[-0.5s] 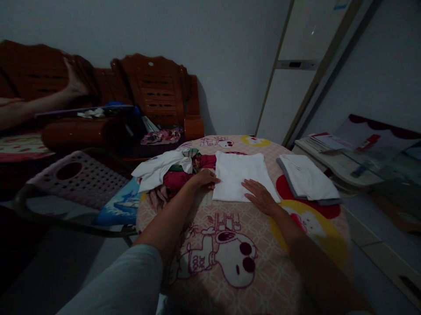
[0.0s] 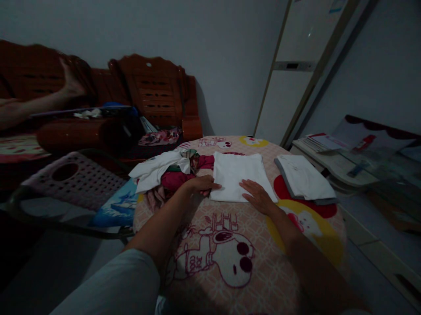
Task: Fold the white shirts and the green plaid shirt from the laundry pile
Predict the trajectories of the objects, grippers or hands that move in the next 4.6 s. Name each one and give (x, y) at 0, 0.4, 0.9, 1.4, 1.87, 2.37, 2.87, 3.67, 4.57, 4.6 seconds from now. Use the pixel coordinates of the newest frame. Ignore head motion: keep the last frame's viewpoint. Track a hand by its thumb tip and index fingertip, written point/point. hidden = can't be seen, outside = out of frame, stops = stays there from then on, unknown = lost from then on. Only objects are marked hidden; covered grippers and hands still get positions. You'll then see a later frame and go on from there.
left hand: (225, 189)/(210, 192) (217, 193)/(206, 196) (228, 173)/(227, 163) (226, 169)/(224, 161) (217, 160)/(213, 154) (218, 159)/(218, 154) (219, 153)/(224, 147) (213, 182)/(222, 178) (221, 182)/(220, 184) (222, 180)/(221, 182)
right hand: (243, 195)/(239, 185) (243, 195)/(238, 184) (243, 195)/(238, 185) (249, 173)/(249, 167) (257, 164)/(258, 162) (257, 159)/(260, 155) unknown

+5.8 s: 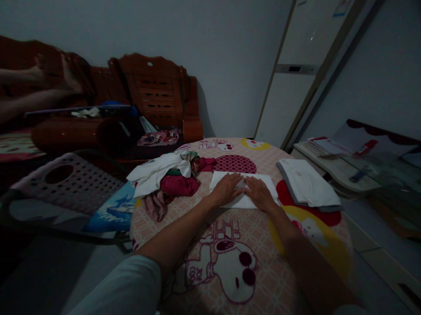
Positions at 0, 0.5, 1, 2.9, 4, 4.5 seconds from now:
left hand: (243, 191)/(243, 177) (237, 187)/(236, 176) (214, 171)/(217, 173) (218, 169)/(218, 173) (216, 171)/(217, 172) (231, 178)/(235, 170)

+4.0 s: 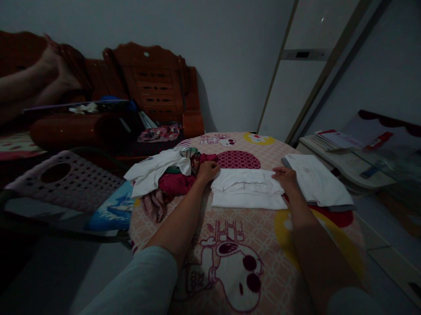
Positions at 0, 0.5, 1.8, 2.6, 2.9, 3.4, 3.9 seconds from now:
left hand: (217, 168)/(219, 169) (234, 175)/(238, 166) (242, 182)/(243, 171) (242, 182)/(245, 173) (243, 185)/(245, 173) stops
right hand: (272, 176)/(272, 171) (259, 174)/(254, 168) (255, 179)/(252, 170) (252, 182)/(252, 171) stops

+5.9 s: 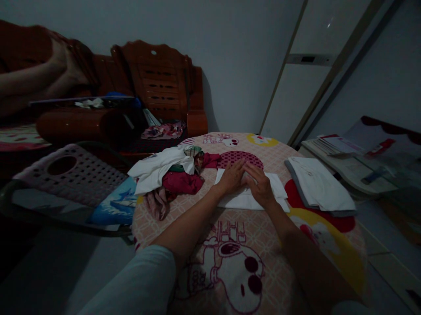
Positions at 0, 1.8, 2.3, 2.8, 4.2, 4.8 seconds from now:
left hand: (246, 180)/(248, 165) (250, 179)/(249, 179) (249, 179)/(246, 181) (250, 180)/(247, 179) (248, 177)/(247, 158) (248, 178)/(247, 158)
right hand: (246, 177)/(241, 167) (250, 174)/(240, 168) (251, 174)/(241, 168) (250, 174)/(241, 168) (251, 178)/(250, 163) (251, 176)/(256, 159)

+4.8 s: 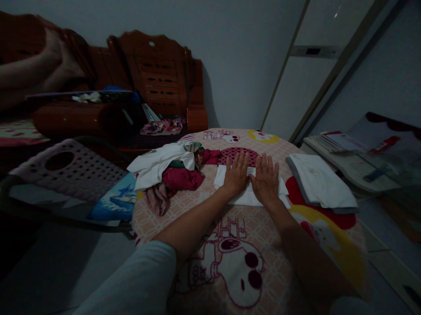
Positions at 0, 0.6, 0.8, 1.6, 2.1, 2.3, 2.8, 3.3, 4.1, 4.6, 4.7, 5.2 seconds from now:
right hand: (252, 173)/(257, 156) (250, 173)/(257, 157) (250, 174)/(257, 157) (248, 174)/(259, 160) (248, 175)/(257, 160) (249, 174)/(254, 162) (249, 175)/(253, 161) (249, 175)/(253, 162) (249, 175)/(252, 162) (248, 178)/(249, 171) stops

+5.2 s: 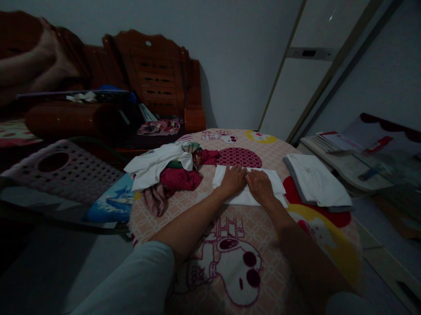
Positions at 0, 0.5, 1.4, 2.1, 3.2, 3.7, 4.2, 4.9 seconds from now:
white shirt: (247, 190) (247, 190) (247, 190) (247, 183) hidden (318, 176) (322, 178) (322, 178)
left hand: (246, 177)/(247, 170) (245, 179)/(247, 171) (223, 166)/(224, 165) (222, 162)/(223, 162) (223, 165)/(223, 167) (223, 167)/(225, 166) stops
right hand: (246, 177)/(246, 174) (245, 178)/(246, 177) (253, 170)/(251, 171) (251, 170)/(251, 169) unknown

